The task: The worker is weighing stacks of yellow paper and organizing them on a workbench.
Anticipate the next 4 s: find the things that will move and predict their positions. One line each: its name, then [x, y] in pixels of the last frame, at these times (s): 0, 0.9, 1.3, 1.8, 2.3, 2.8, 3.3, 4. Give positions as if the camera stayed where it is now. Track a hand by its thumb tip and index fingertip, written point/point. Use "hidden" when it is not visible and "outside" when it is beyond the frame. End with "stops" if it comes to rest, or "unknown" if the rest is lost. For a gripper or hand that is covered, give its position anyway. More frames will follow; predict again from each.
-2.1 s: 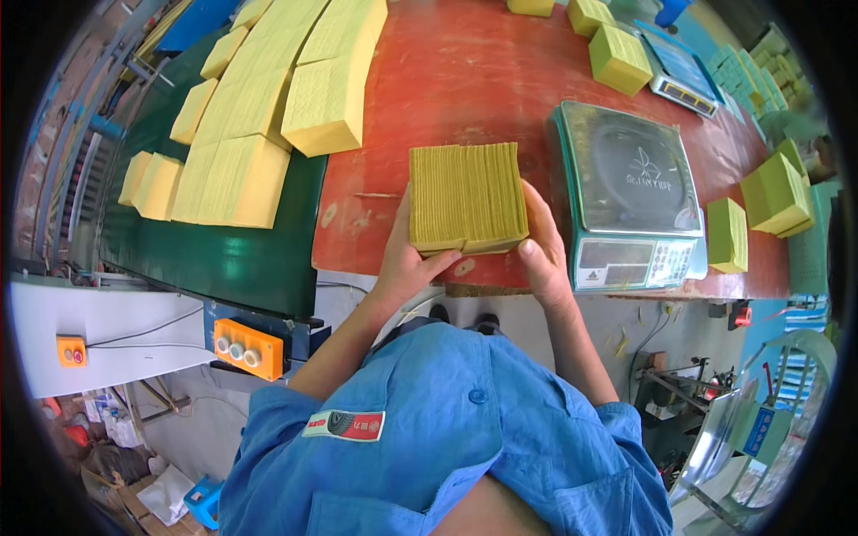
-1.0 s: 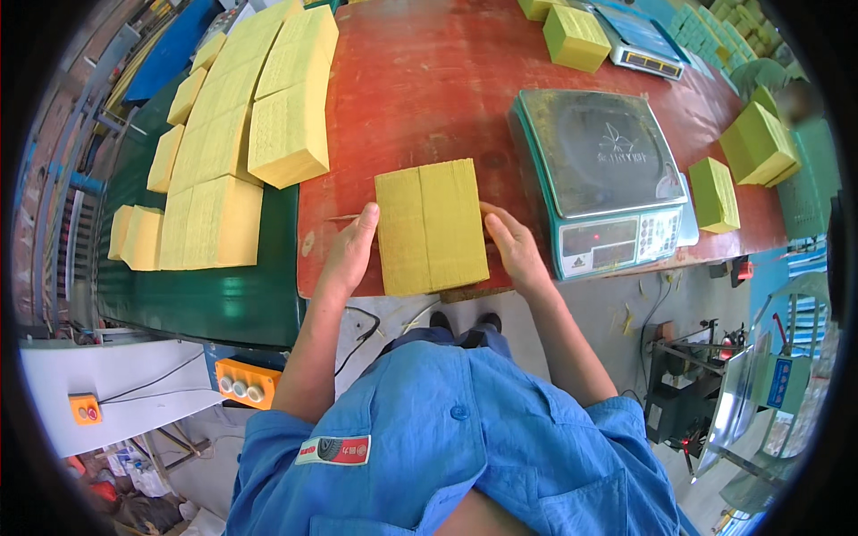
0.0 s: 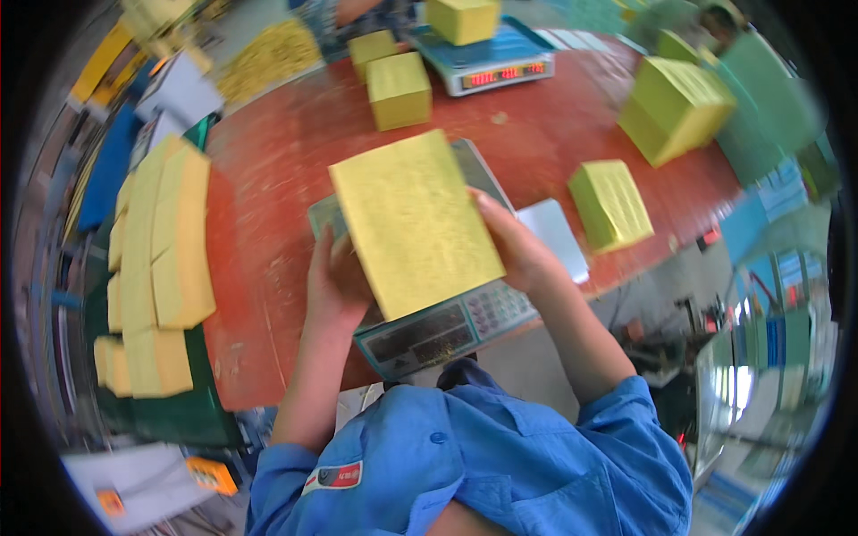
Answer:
yellow paper stack: [416, 222] [397, 208] stops
yellow paper stack: [182, 287] [182, 287] [181, 285] [244, 310] [268, 365] [274, 399] [281, 397] [261, 240]
left hand: [324, 227]/[367, 215] [203, 286]/[195, 284] [174, 285]/[181, 282] [237, 299]/[248, 279] [226, 389]/[221, 376] [266, 417]/[277, 396] [270, 414]/[281, 391] [192, 276]/[223, 221]
right hand: [474, 195]/[442, 191] [374, 275]/[349, 259] [175, 294]/[163, 275] [214, 292]/[214, 272] [285, 361]/[297, 332] [290, 399]/[299, 366] [289, 388]/[297, 358] [359, 194]/[348, 186]

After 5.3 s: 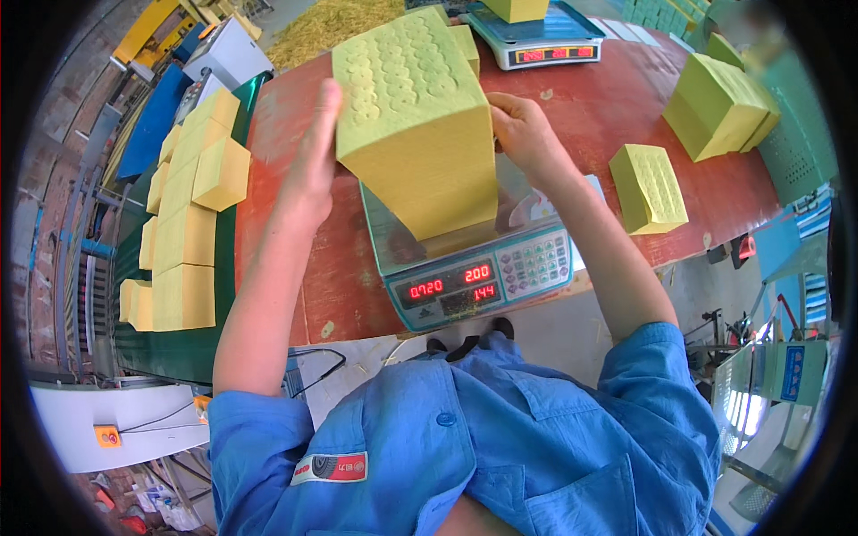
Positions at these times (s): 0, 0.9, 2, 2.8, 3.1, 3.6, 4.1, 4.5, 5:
yellow paper stack: [442, 201] [428, 190] [436, 178] stops
yellow paper stack: [413, 107] [396, 89] [410, 112] stops
thin sheaf of yellow paper: hidden hidden hidden [676, 184] [659, 181] [664, 177] [670, 223] [594, 87] [390, 39]
left hand: [328, 86]/[362, 93] [337, 178]/[344, 163] [348, 354]/[368, 339] [662, 232]/[663, 214] [648, 225]/[653, 201] [654, 219]/[657, 207] [643, 241]/[630, 232] [538, 191]/[549, 192] [338, 50]/[336, 77]
right hand: [478, 108]/[467, 115] [500, 138]/[481, 123] [450, 366]/[423, 356] [690, 266]/[668, 262] [694, 270]/[676, 265] [693, 259]/[676, 255] [674, 258]/[668, 242] [650, 138]/[625, 136] [439, 23]/[442, 4]

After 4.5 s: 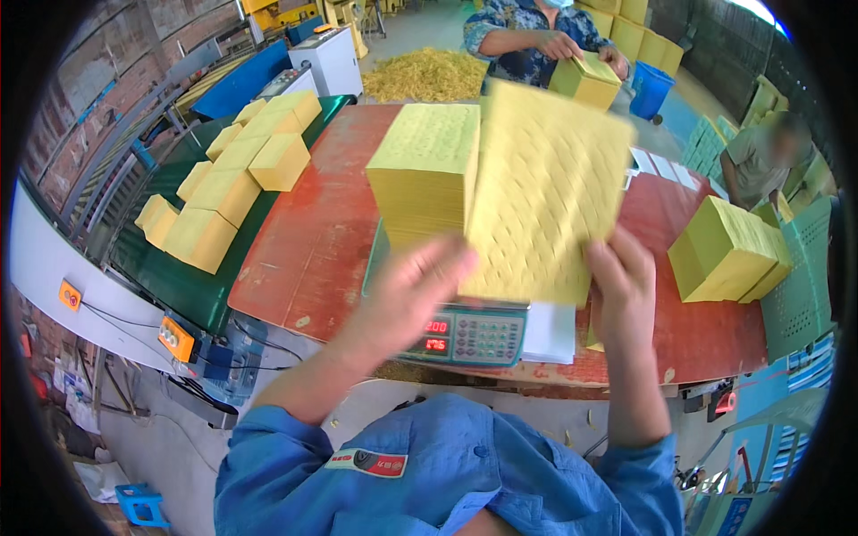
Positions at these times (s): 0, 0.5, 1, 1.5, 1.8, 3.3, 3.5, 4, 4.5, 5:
yellow paper stack: [422, 230] [422, 230] [422, 230] [422, 230] [422, 230] [422, 230] [422, 230] [429, 279] [446, 288] [585, 286]
yellow paper stack: [422, 167] [422, 167] [422, 167] [422, 167] [422, 167] [422, 167] [422, 167] [413, 206] [428, 217] [549, 217]
thin sheaf of yellow paper: [547, 194] [438, 121] [435, 136] [439, 136] [435, 137] [428, 133] [428, 133] [413, 177] [415, 191] [530, 179]
left hand: [472, 252]/[488, 260] [399, 115]/[390, 134] [396, 129]/[387, 148] [400, 133]/[385, 155] [385, 134]/[381, 157] [313, 232]/[332, 240] [322, 153]/[350, 158] [393, 157]/[414, 174] [397, 169]/[418, 193] [509, 173]/[534, 186]
right hand: [591, 246]/[576, 242] [472, 121]/[485, 106] [474, 143]/[483, 125] [484, 146]/[485, 136] [482, 150]/[482, 142] [516, 274]/[504, 268] [498, 220]/[491, 211] [482, 209]/[465, 208] [468, 319]/[454, 316] [599, 311]/[581, 301]

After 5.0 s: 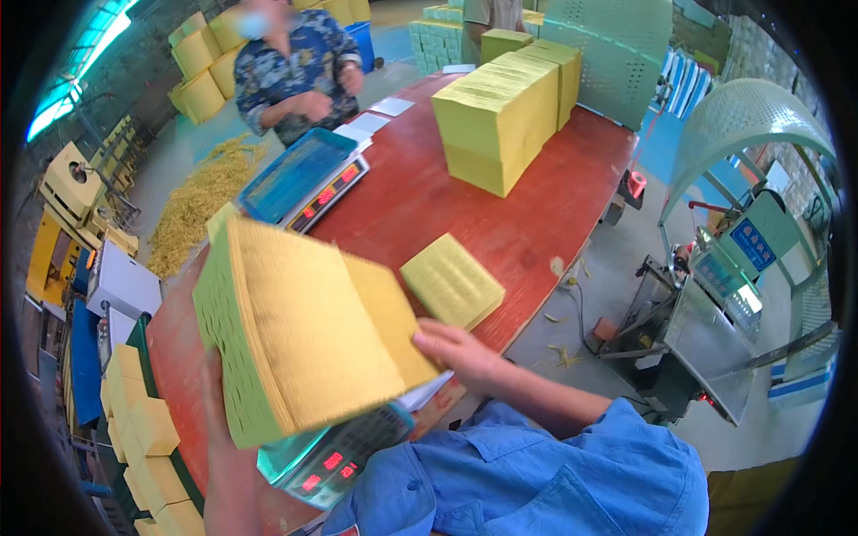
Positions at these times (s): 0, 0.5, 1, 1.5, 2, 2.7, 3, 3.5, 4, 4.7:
yellow paper stack: [382, 328] [452, 194] [473, 197] [470, 194] [464, 202] [457, 202] [451, 199] [417, 178] [385, 163] [402, 142]
yellow paper stack: [282, 335] [398, 176] [437, 160] [433, 161] [421, 174] [420, 173] [416, 167] [384, 150] [356, 137] [372, 109]
thin sheaf of yellow paper: [228, 342] [372, 169] [426, 147] [421, 146] [406, 163] [408, 169] [403, 165] [368, 147] [340, 131] hidden
tall yellow paper stack: [480, 134] [480, 134] [480, 134] [480, 134] [480, 134] [478, 127] [471, 122] [442, 111] [416, 101] [417, 101]
tall yellow paper stack: [509, 107] [509, 107] [509, 107] [509, 107] [509, 107] [509, 101] [505, 100] [472, 93] [442, 88] [448, 80]
tall yellow paper stack: [531, 91] [531, 91] [531, 91] [531, 91] [531, 91] [528, 89] [524, 90] [494, 84] [465, 78] [466, 73]
tall yellow paper stack: [552, 78] [552, 78] [552, 78] [552, 78] [552, 78] [549, 73] [548, 73] [517, 66] [493, 62] [491, 57]
left hand: [216, 351]/[249, 322] [366, 173]/[379, 174] [421, 146]/[425, 163] [445, 213]/[413, 201] [464, 228]/[444, 221] [475, 228]/[461, 223] [464, 221]/[453, 220] [427, 200]/[415, 195] [393, 181]/[379, 181] [443, 157]/[413, 149]
right hand: [416, 334]/[400, 331] [464, 188]/[449, 202] [506, 204]/[497, 205] [533, 202]/[526, 195] [572, 125]/[574, 114] [566, 122]/[557, 109] [562, 123]/[555, 107] [532, 108]/[528, 97] [503, 97]/[503, 88] [522, 129]/[519, 118]

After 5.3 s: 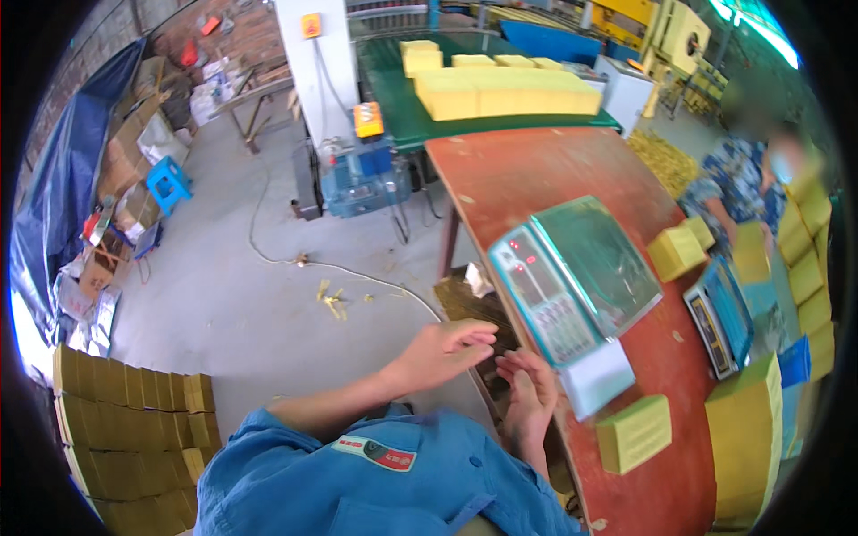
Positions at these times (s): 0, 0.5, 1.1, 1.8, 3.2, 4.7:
yellow paper stack: [453, 98] [453, 98] [453, 98] [453, 98] [453, 98] [458, 183]
left hand: [486, 353]/[494, 330] [360, 192]/[359, 178] [366, 138]/[372, 122] [364, 144]/[372, 132] [355, 142]/[362, 128] [452, 162]/[467, 154]
right hand: [521, 373]/[522, 355] [382, 216]/[379, 202] [379, 145]/[383, 129] [370, 138]/[376, 124] [409, 177]/[417, 161] [446, 205]/[457, 200]

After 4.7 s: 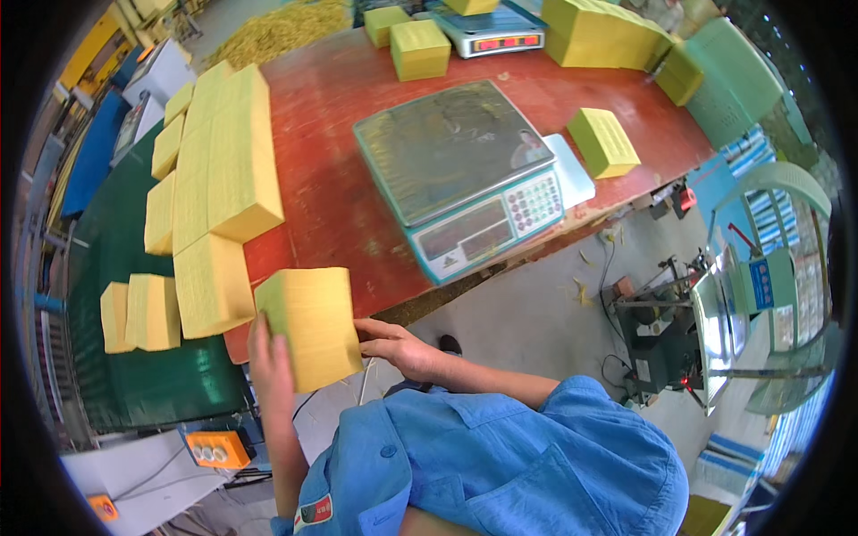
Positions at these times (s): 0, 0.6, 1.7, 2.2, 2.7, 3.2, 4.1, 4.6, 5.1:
yellow paper stack: [311, 326] [462, 95] [466, 115] [466, 115] [466, 115] [466, 115] [466, 115] [466, 115] [472, 153]
yellow paper stack: [245, 201] [245, 201] [246, 195] [330, 259] [333, 299] [342, 323] [461, 54] [466, 59] [457, 61]
left hand: [288, 338]/[267, 311] [423, 128]/[438, 119] [266, 178]/[225, 176] [341, 295]/[339, 243] [313, 352]/[326, 333] [333, 361]/[336, 337] [436, 23]/[423, 45] [446, 30]/[424, 51] [393, 76]/[409, 82]
right hand: [363, 347]/[342, 328] [486, 86]/[470, 60] [409, 251]/[387, 232] [361, 232]/[345, 202] [368, 290]/[354, 257] [392, 304]/[377, 277] [501, 56]/[482, 62] [503, 62]/[482, 67] [513, 65]/[488, 64]

